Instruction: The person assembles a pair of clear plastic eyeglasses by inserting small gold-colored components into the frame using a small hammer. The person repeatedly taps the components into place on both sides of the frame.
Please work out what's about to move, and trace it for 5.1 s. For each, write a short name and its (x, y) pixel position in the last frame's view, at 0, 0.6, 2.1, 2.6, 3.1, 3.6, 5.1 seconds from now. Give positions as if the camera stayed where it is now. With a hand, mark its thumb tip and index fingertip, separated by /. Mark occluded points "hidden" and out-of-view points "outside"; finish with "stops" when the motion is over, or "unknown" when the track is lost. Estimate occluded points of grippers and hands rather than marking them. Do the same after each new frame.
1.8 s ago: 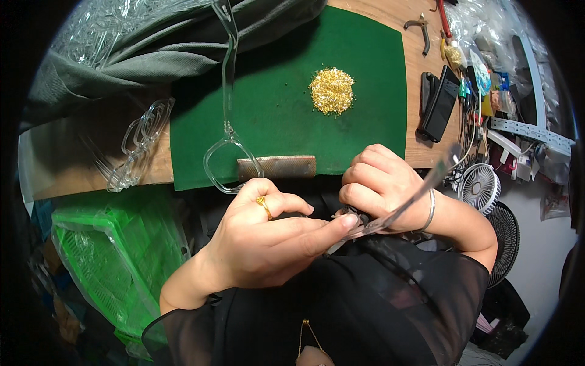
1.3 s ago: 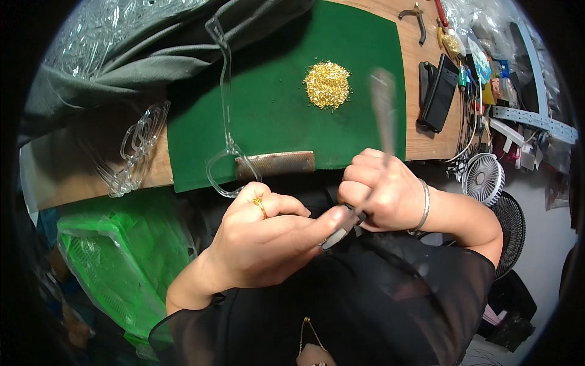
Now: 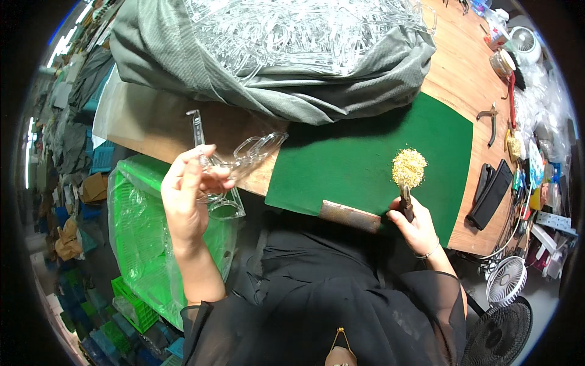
clear plastic eyeglass frame: (219, 188) (249, 164) hidden hidden hidden hidden hidden
clear plastic eyeglass frame: hidden hidden (279, 103) (326, 163) (342, 191) (354, 203) (368, 213)
pliers with padded jaws: (406, 203) (399, 196) (402, 227) (417, 204) (408, 189) (430, 203) (438, 253)
stack of clear eyeglass frames: (249, 154) (238, 161) (207, 139) stops
left hand: (191, 159)/(210, 147) (264, 179)/(245, 163) (236, 91)/(264, 90) (343, 223)/(338, 173) (369, 248)/(359, 187) (380, 261)/(376, 194) (383, 283)/(395, 218)
right hand: (391, 214)/(394, 207) (386, 211)/(390, 205) (399, 232)/(399, 223) (417, 213)/(421, 196) (404, 196)/(412, 192) (406, 213)/(410, 206) (392, 257)/(400, 247)

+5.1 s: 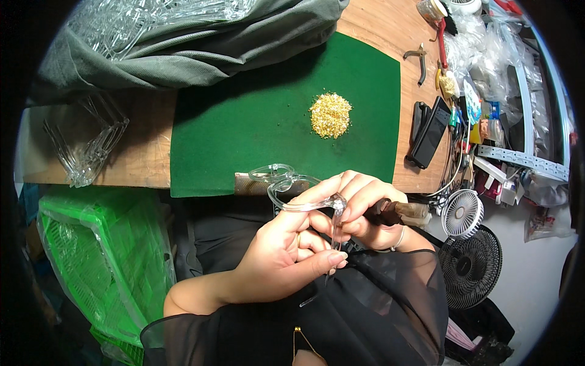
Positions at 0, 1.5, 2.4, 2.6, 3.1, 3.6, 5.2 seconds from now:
pliers with padded jaws: (395, 213) (394, 227) (393, 230) (394, 215) (391, 226) (395, 235) (385, 242)

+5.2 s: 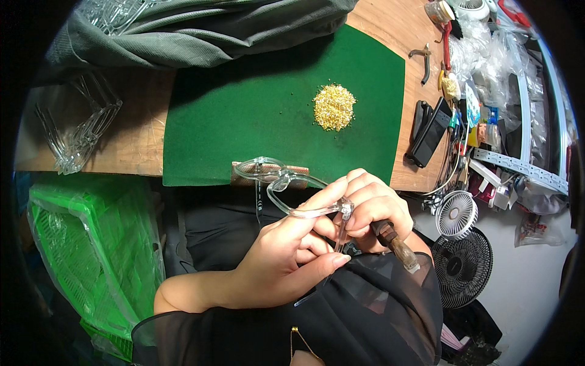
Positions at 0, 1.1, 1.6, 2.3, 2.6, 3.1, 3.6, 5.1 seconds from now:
clear plastic eyeglass frame: (284, 176) (282, 178) (282, 176) (287, 178) (282, 176) (295, 167) (298, 167) (241, 152)
pliers with padded jaws: (391, 240) (390, 240) (356, 218) (342, 226) (348, 223) (346, 236) (346, 242) (338, 132)
left hand: (333, 263)/(331, 180) (331, 264)/(329, 181) (322, 261)/(314, 176) (321, 254)/(311, 175) (319, 254)/(310, 176) (320, 252)/(351, 210) (317, 251)/(358, 221) (298, 230)/(299, 181)
right hand: (336, 233)/(348, 222) (334, 235)/(344, 221) (348, 243)/(342, 231) (334, 243)/(345, 233) (343, 239)/(345, 221) (348, 226)/(346, 208) (346, 223)/(348, 210) (331, 141)/(344, 139)

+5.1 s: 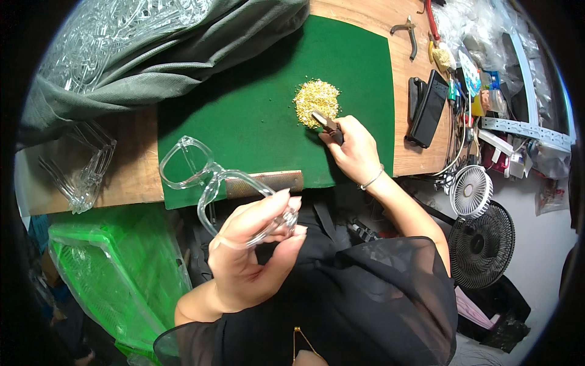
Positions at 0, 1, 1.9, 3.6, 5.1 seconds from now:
clear plastic eyeglass frame: (218, 172) (256, 186) (268, 188) (269, 190) (264, 187)
pliers with padded jaws: (329, 127) (381, 229) (378, 236) (379, 249) (383, 209)
left hand: (288, 237)/(274, 192) (322, 263)/(308, 185) (327, 267)/(318, 192) (328, 271)/(321, 194) (326, 267)/(315, 186)
right hand: (324, 138)/(337, 133) (320, 235)/(328, 221) (328, 241)/(330, 224) (325, 244)/(328, 226) (324, 232)/(333, 218)

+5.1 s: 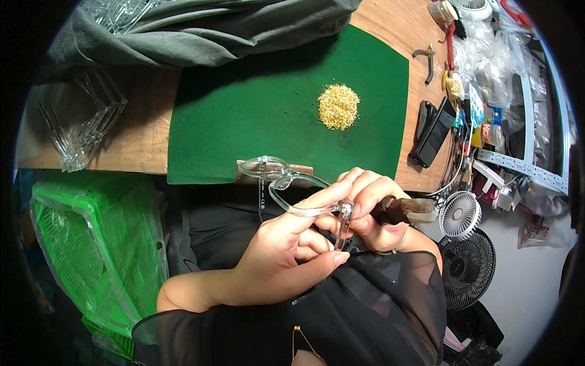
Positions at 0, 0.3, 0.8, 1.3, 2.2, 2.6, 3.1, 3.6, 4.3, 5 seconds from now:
clear plastic eyeglass frame: (287, 175) (278, 172) (288, 177) (286, 180) (284, 169) (305, 161) (321, 160) (310, 157) (312, 155) (268, 129)
pliers with padded jaws: (401, 210) (397, 210) (400, 209) (354, 226) (352, 229) (350, 242) (352, 243) (345, 242) (346, 238) (359, 167)
left hand: (336, 262)/(338, 181) (332, 258)/(335, 179) (335, 261)/(334, 182) (327, 260)/(326, 182) (324, 259)/(334, 196) (322, 250)/(357, 222) (342, 262)/(360, 230) (343, 255)/(355, 224) (343, 251)/(355, 215) (309, 225)/(304, 149)
right hand: (343, 226)/(354, 213) (340, 221)/(352, 210) (342, 224)/(350, 212) (347, 249)/(349, 236) (352, 232)/(351, 212) (349, 225)/(349, 208) (345, 227)/(355, 214) (341, 223)/(349, 208) (342, 221)/(344, 201) (339, 184)/(344, 172)

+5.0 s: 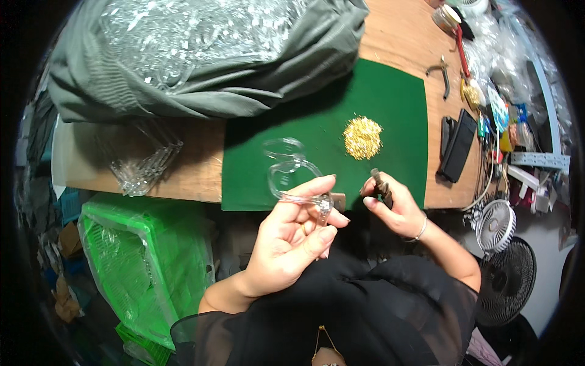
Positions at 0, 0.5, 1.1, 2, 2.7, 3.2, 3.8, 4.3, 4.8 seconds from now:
clear plastic eyeglass frame: (294, 165) (295, 165) (306, 127) (316, 153) (329, 154) (335, 163) (341, 167) stops
pliers with padded jaws: (382, 188) (376, 184) (371, 179) (384, 166) (376, 166) (399, 245) (400, 246) (396, 252) (399, 252)
left hand: (329, 234)/(323, 177) (328, 216)/(330, 180) (360, 193)/(354, 167) (343, 238)/(272, 158) (348, 228)/(296, 158) (346, 236)/(301, 170) (347, 241)/(303, 173) (350, 241)/(308, 177) (351, 240)/(306, 177)
right hand: (366, 205)/(369, 194) (363, 197)/(360, 181) (369, 179)/(363, 154) (378, 175)/(380, 166) (368, 177)/(370, 170) (352, 240)/(359, 231) (354, 245)/(359, 234) stops

